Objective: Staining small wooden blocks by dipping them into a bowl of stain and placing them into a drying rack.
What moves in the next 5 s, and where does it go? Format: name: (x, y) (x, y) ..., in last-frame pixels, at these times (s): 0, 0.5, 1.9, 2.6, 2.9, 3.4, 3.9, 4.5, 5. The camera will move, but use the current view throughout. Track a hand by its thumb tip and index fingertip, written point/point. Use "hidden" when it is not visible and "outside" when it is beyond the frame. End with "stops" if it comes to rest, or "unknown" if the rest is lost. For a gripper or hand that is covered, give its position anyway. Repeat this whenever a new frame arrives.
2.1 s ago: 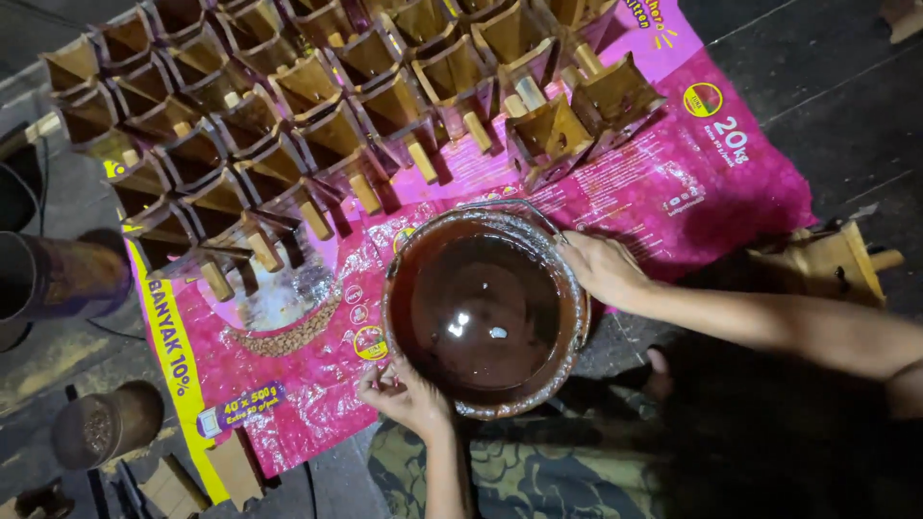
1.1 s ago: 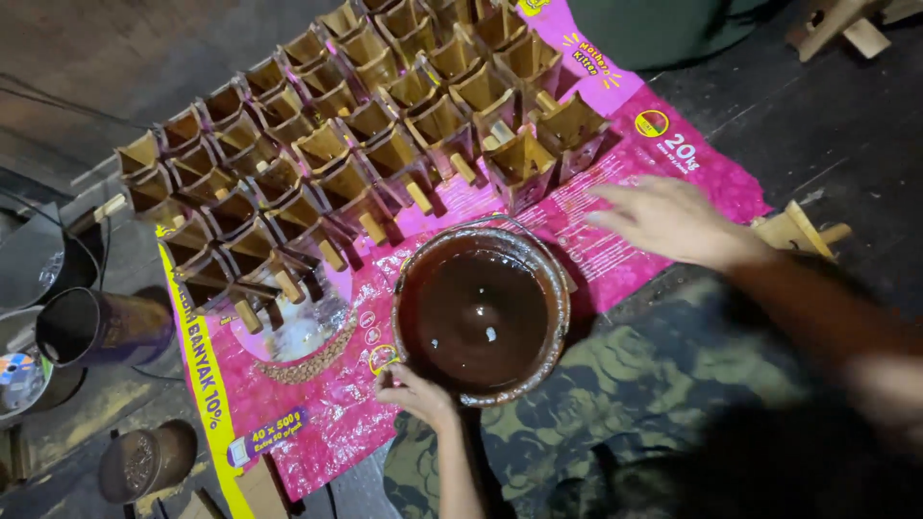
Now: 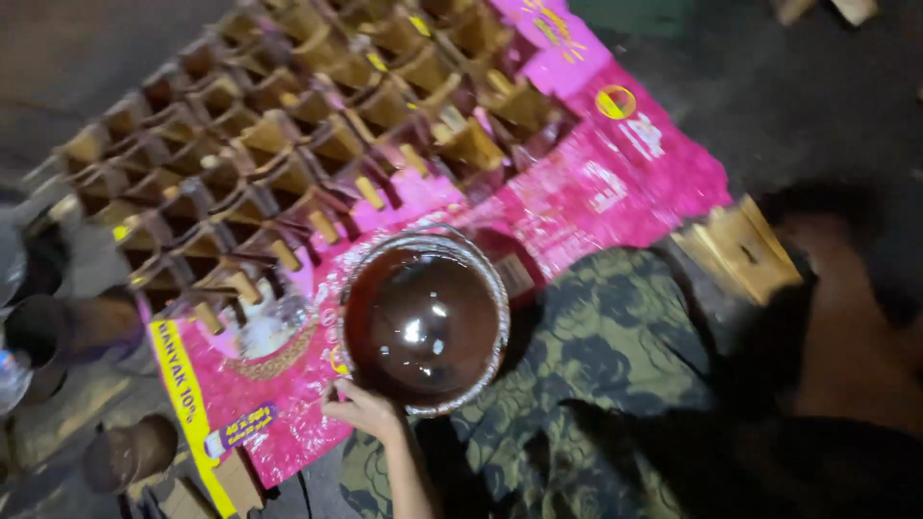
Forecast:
tapered wooden cup with peg handle: (741, 251) (728, 260) (395, 350) (410, 355) (414, 354) (411, 354) (397, 355) (412, 364) (393, 342)
left hand: (338, 384)/(338, 386) (343, 397)/(342, 397) (364, 396)/(359, 396) (365, 395)/(361, 394) (367, 395)/(362, 394) (367, 395)/(362, 396) (362, 402)/(355, 405) (368, 420)/(352, 424) (386, 389)/(365, 392)
right hand: (786, 218)/(785, 220) (803, 238)/(809, 228) (456, 338)/(454, 317) (461, 361)/(459, 340) (471, 371)/(469, 352) (462, 359)/(458, 338) (432, 337)/(439, 330) (437, 336)/(431, 333) (450, 334)/(445, 315)

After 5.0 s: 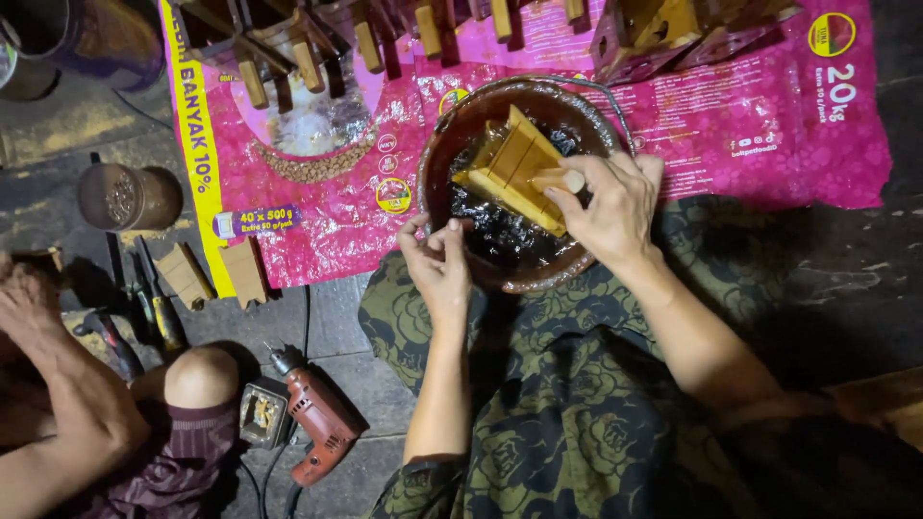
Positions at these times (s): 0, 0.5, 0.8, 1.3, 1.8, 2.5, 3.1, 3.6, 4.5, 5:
tapered wooden cup with peg handle: (512, 172) (523, 167) (517, 170) (499, 163) (542, 187) (539, 181) (526, 164) (522, 159) (538, 191) (545, 191)
left hand: (454, 221)/(425, 214) (455, 190)/(440, 192) (458, 185)/(441, 194) (482, 198)/(442, 208) (514, 215)/(467, 220) (515, 216)/(463, 216) (504, 215)/(442, 215) (495, 213)/(429, 217) (518, 256)/(470, 249) (529, 257)/(479, 241)
right hand: (552, 188)/(561, 164) (564, 210)/(586, 189) (574, 219)/(594, 201) (581, 224)/(593, 198) (611, 211)/(618, 198) (600, 179)/(628, 133) (574, 138)/(593, 86) (567, 132)/(579, 87) (581, 196)/(617, 162) (595, 204)/(633, 172)

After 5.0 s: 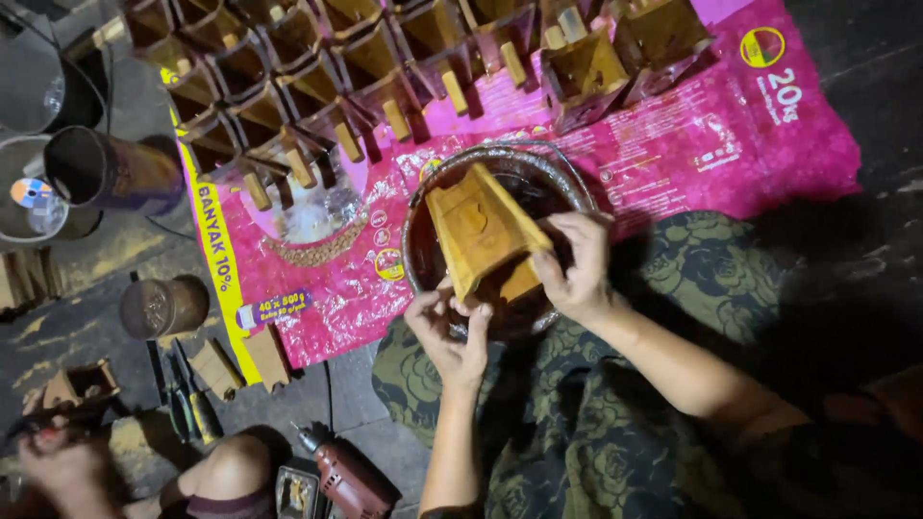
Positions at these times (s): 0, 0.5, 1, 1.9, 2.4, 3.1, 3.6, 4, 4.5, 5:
left hand: (485, 298)/(437, 290) (486, 294)/(443, 283) (483, 290)/(435, 279) (478, 289)/(428, 279) (477, 302)/(436, 288) (471, 304)/(428, 294) (463, 297)/(424, 285) (475, 306)/(428, 293) (470, 302)/(430, 291) (466, 307)/(430, 297)
right hand: (530, 244)/(557, 211) (530, 236)/(557, 208) (521, 229)/(542, 207) (517, 225)/(532, 203) (549, 222)/(556, 199) (547, 220)/(557, 194) (532, 218)/(542, 194) (545, 225)/(557, 204) (537, 223)/(551, 200) (536, 228)/(547, 203)

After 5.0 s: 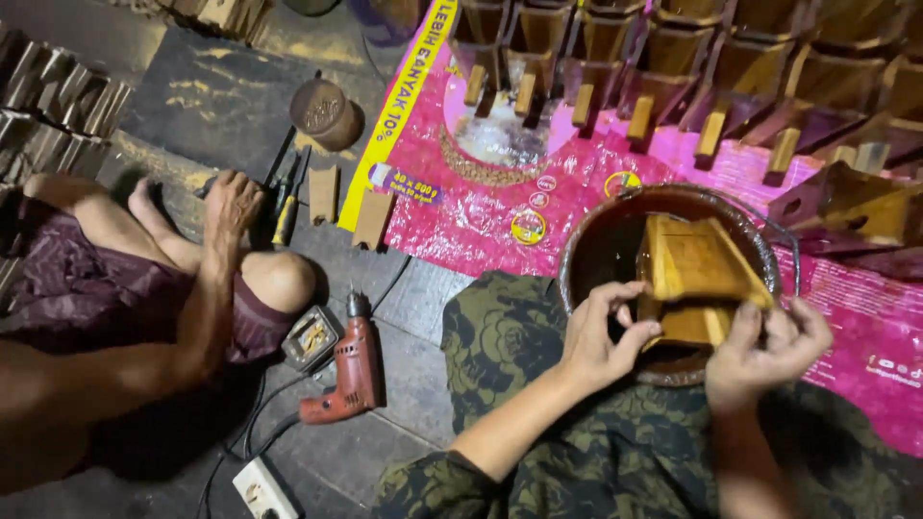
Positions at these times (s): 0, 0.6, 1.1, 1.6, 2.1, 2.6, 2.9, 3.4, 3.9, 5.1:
tapered wooden cup with peg handle: (699, 280) (703, 281) (721, 279) (911, 302) outside outside outside outside outside outside
left hand: (651, 320)/(631, 287) (651, 324)/(628, 284) (664, 324)/(641, 294) (649, 309)/(596, 255) (616, 285)/(569, 246) (611, 285)/(567, 247) (611, 285)/(568, 247) (610, 283)/(569, 246) (613, 283)/(569, 245) (600, 270)/(568, 241)
right hand: (752, 309)/(793, 297) (747, 310)/(788, 302) (747, 316)/(779, 315) outside outside outside outside outside outside unknown

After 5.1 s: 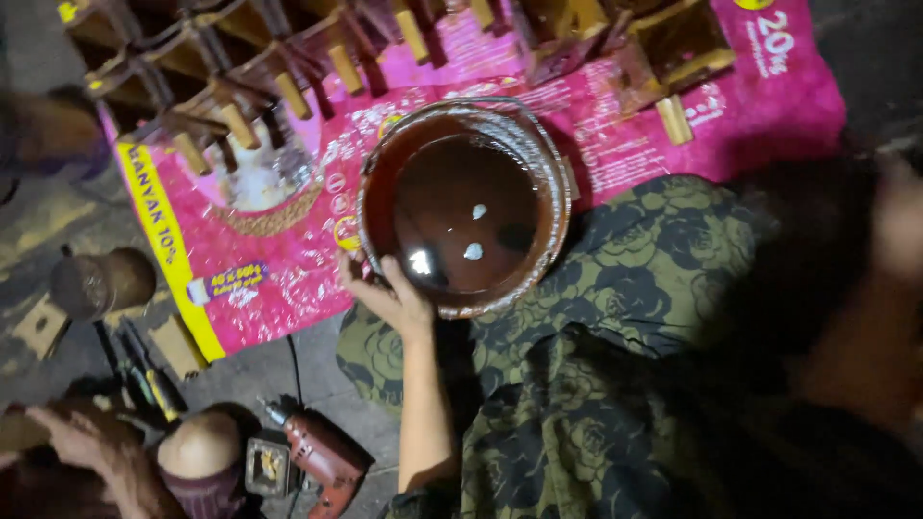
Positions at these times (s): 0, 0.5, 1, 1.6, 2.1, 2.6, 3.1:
tapered wooden cup with peg handle: hidden hidden (884, 297) (561, 236) (455, 265) (446, 261) (456, 206)
left hand: (389, 256)/(348, 252) (386, 256)/(346, 251) (397, 254)/(343, 254) (563, 371)/(471, 262) (419, 298)/(411, 268) (410, 285)/(428, 276) (328, 316)/(339, 280)

